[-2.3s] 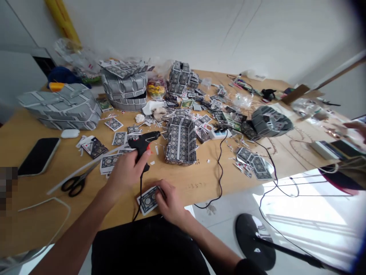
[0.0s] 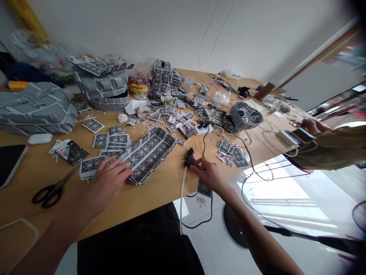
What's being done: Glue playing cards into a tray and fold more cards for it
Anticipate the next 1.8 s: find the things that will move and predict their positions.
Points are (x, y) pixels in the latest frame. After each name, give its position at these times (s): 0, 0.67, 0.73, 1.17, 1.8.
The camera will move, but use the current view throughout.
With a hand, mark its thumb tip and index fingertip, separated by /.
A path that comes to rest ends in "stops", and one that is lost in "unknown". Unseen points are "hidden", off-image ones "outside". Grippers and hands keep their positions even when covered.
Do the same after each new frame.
black patterned playing card piece: (205, 186) (139, 210) (137, 210) (120, 200) (119, 202)
long tray made of playing cards: (146, 154) (139, 150) stops
left hand: (123, 173)/(132, 176) (135, 202)/(130, 187) (133, 203)/(131, 191) (116, 194)/(116, 187) (115, 190)/(115, 182)
right hand: (192, 166)/(195, 167) (132, 181)/(133, 189) (130, 181)/(132, 189) unknown

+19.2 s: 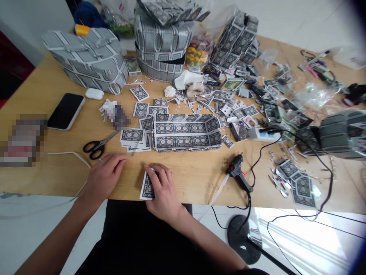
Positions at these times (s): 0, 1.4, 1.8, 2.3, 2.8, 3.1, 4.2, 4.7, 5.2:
left hand: (124, 160)/(128, 159) (126, 157)/(129, 157) (126, 156)/(129, 157) (128, 155)/(127, 154) (126, 156)/(125, 157) (119, 152)/(118, 155) (123, 154)/(124, 158) (118, 169)/(115, 168) (106, 216)/(101, 221)

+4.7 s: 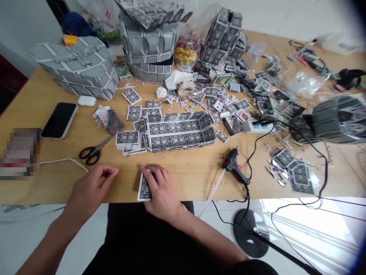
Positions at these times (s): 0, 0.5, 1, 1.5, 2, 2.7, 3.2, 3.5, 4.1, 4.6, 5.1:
left hand: (115, 173)/(112, 172) (107, 219)/(102, 225) (112, 167)/(114, 158) (113, 166)/(115, 165) (114, 169)/(118, 158) (115, 172)/(121, 159) (119, 169)/(122, 156) (119, 170)/(122, 158) (115, 173)/(120, 160) (121, 169)/(121, 155) (121, 170)/(122, 158)

